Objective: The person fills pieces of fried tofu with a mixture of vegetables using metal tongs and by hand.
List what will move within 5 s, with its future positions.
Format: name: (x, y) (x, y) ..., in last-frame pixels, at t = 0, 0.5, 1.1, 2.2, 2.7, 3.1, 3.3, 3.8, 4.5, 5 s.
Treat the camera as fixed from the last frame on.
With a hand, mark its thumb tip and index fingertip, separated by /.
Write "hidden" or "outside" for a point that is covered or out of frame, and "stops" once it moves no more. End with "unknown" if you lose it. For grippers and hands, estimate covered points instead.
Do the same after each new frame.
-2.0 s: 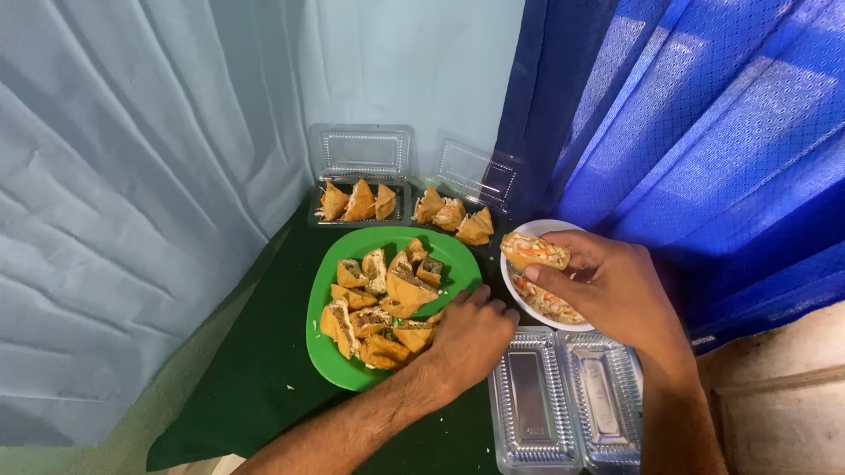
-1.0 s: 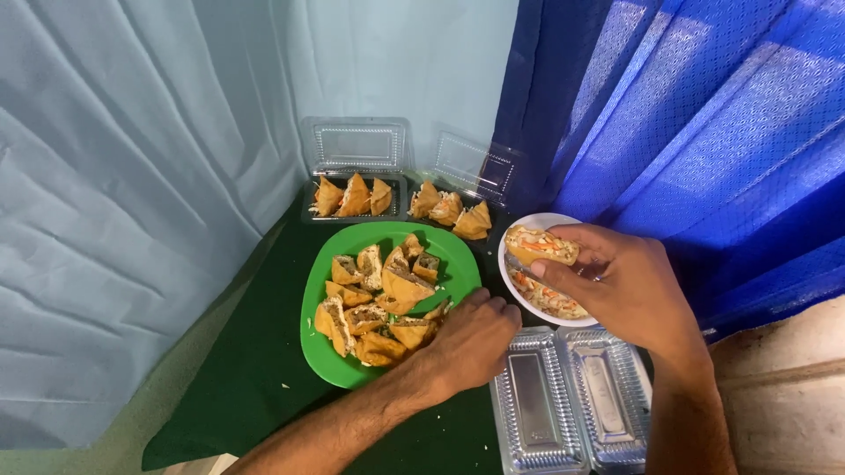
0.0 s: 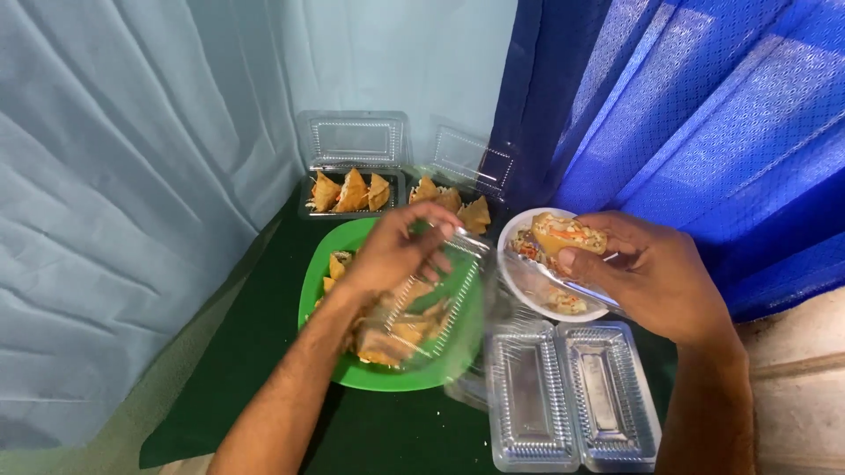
vegetable-stuffed fried tofu piece: (568, 235) (546, 238) (484, 282) (498, 256) (493, 194) (441, 145) (431, 149) (410, 145) (393, 173) (395, 170)
clear plastic clamshell container: (446, 314) (421, 299) (424, 322) (459, 294) (433, 214) (395, 160) (387, 167) (367, 167) (356, 182) (360, 157)
left hand: (450, 236)/(459, 230) (419, 208)/(422, 203) (436, 231)/(437, 213) (335, 138)/(344, 106) (346, 205)/(349, 197) (340, 213)/(341, 192) (334, 210)/(338, 193) (319, 206)/(325, 199) (295, 150)/(311, 162) (314, 164)/(301, 120)
right hand: (562, 257)/(564, 239) (543, 256)/(553, 227) (479, 302)/(478, 278) (508, 270)/(500, 254) (506, 211)/(499, 198) (444, 157)/(448, 154) (432, 158)/(439, 157) (410, 156)/(419, 155) (392, 180)/(402, 182) (389, 181)/(406, 173)

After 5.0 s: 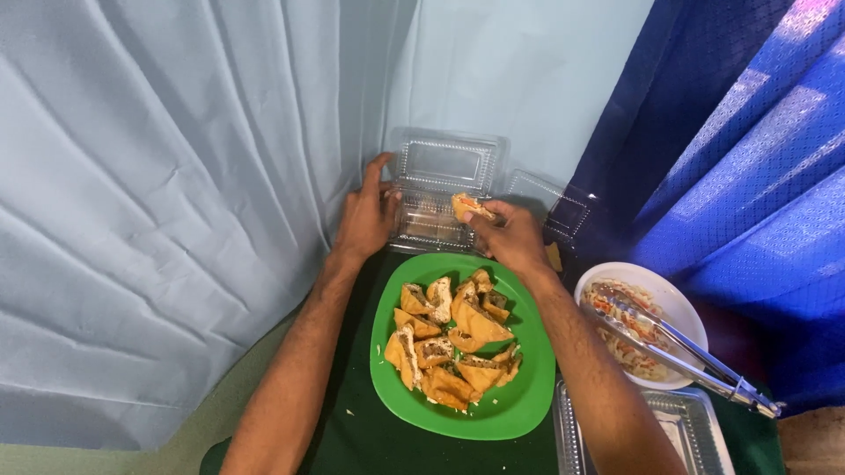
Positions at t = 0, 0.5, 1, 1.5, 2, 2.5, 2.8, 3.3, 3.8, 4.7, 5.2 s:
vegetable-stuffed fried tofu piece: (470, 208) (465, 196) (465, 193) (432, 200) (409, 202) (407, 199) (405, 201) stops
left hand: (396, 196)/(390, 154) (411, 206)/(402, 187) (419, 234)/(399, 210) (423, 238)/(397, 190) (421, 235)/(397, 197) (417, 235)/(394, 205) (417, 236)/(392, 212) (416, 237)/(393, 197) (415, 238)/(393, 197) (411, 238)/(394, 194) (406, 241)/(395, 194)
right hand: (465, 219)/(479, 212) (465, 204)/(473, 195) (460, 206)/(471, 194) (427, 214)/(436, 197) (417, 200)/(410, 186) (422, 201)/(417, 178) (413, 210)/(414, 176) (403, 217)/(410, 179) (411, 214)/(412, 177) (416, 221)/(413, 181) (426, 220)/(415, 181)

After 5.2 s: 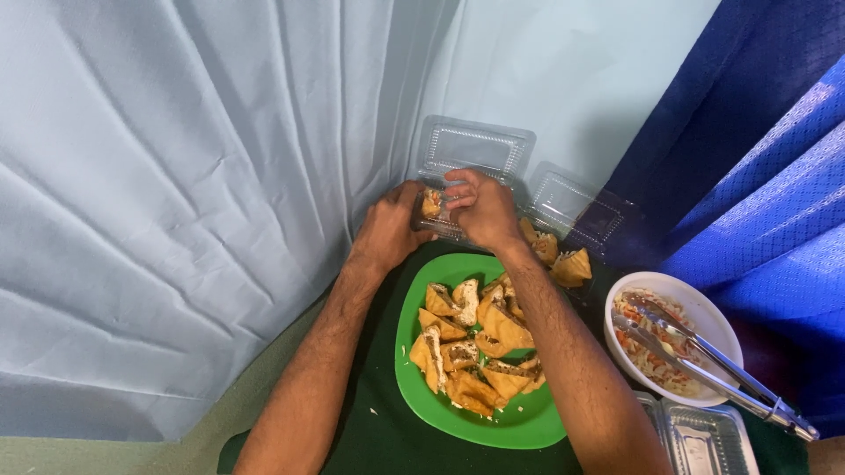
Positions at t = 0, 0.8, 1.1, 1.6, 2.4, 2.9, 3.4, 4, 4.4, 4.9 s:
right hand: (453, 218)/(444, 178) (422, 219)/(436, 181) (432, 213)/(435, 172) (433, 219)/(437, 168) (447, 193)/(441, 179) (449, 191)/(437, 186) (436, 225)/(433, 225) (452, 201)/(454, 202) (440, 199)/(435, 204) (422, 219)/(439, 192)

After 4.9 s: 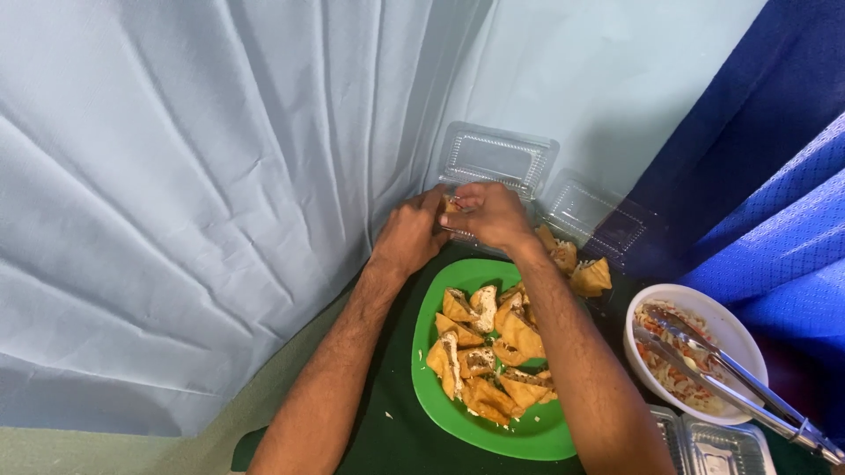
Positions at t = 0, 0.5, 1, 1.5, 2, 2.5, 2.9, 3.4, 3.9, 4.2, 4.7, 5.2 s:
vegetable-stuffed fried tofu piece: (452, 206) (453, 202) (451, 199) (451, 197) (452, 202) (453, 200) (478, 209) (504, 216) (505, 216) (507, 222) (502, 220) (508, 217)
left hand: (450, 236)/(444, 187) (447, 237)/(444, 189) (452, 239)/(444, 199) (454, 236)/(445, 195) (454, 241)/(444, 200) (449, 242)/(441, 201) (445, 234)/(439, 205) stops
right hand: (442, 223)/(459, 196) (435, 220)/(463, 187) (435, 224)/(464, 192) (438, 226)/(459, 193) (435, 224)/(458, 191) (438, 212)/(467, 184) (469, 231)/(490, 205) (492, 234)/(515, 211) (495, 227)/(525, 204) (508, 238)/(486, 205) (492, 232)/(482, 217) (485, 228)/(483, 214)

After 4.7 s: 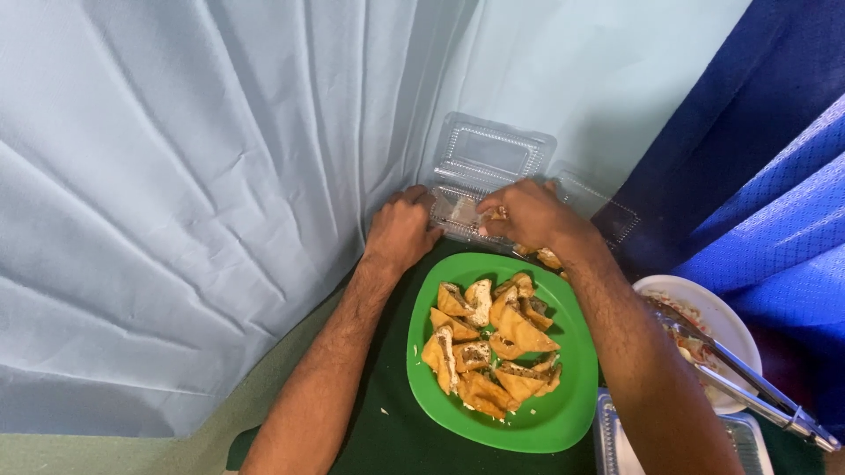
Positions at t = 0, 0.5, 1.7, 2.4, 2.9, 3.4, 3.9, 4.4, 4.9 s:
left hand: (440, 231)/(431, 199) (441, 232)/(430, 201) (444, 232)/(432, 197) (445, 225)/(438, 189) (448, 225)/(442, 185) (458, 231)/(437, 168) (457, 229)/(432, 168) (435, 234)/(416, 197) (433, 233)/(419, 201)
right hand: (487, 226)/(477, 210) (480, 222)/(478, 208) (499, 245)/(490, 200) (501, 233)/(497, 191) (504, 241)/(500, 194) (504, 239)/(501, 191) (502, 234)/(497, 191) (502, 225)/(498, 188) (502, 233)/(502, 185)

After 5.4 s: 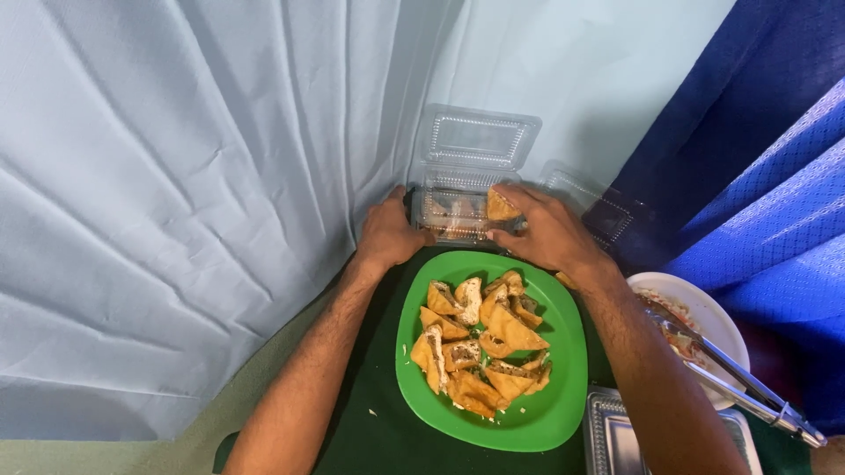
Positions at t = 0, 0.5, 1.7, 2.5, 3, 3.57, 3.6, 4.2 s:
metal tongs: (718, 365) (718, 365) (725, 364) (646, 356) stops
slit fried tofu triangle: (512, 327) (512, 327) (524, 331) (537, 300) (542, 306) (522, 299) (519, 294) (511, 275)
left hand: (431, 234)/(399, 187) (433, 201)/(424, 202) (526, 373)/(518, 311) (523, 314)/(544, 265) (549, 352)/(567, 284) (533, 341)/(544, 275) (531, 337)/(540, 271) (518, 330)/(533, 255)
right hand: (495, 235)/(492, 184) (549, 190)/(547, 186) (701, 384)/(716, 349) (628, 375)/(640, 336) (623, 369)/(641, 341) (627, 375)/(651, 341) (630, 375)/(656, 341) (643, 375)/(659, 345)

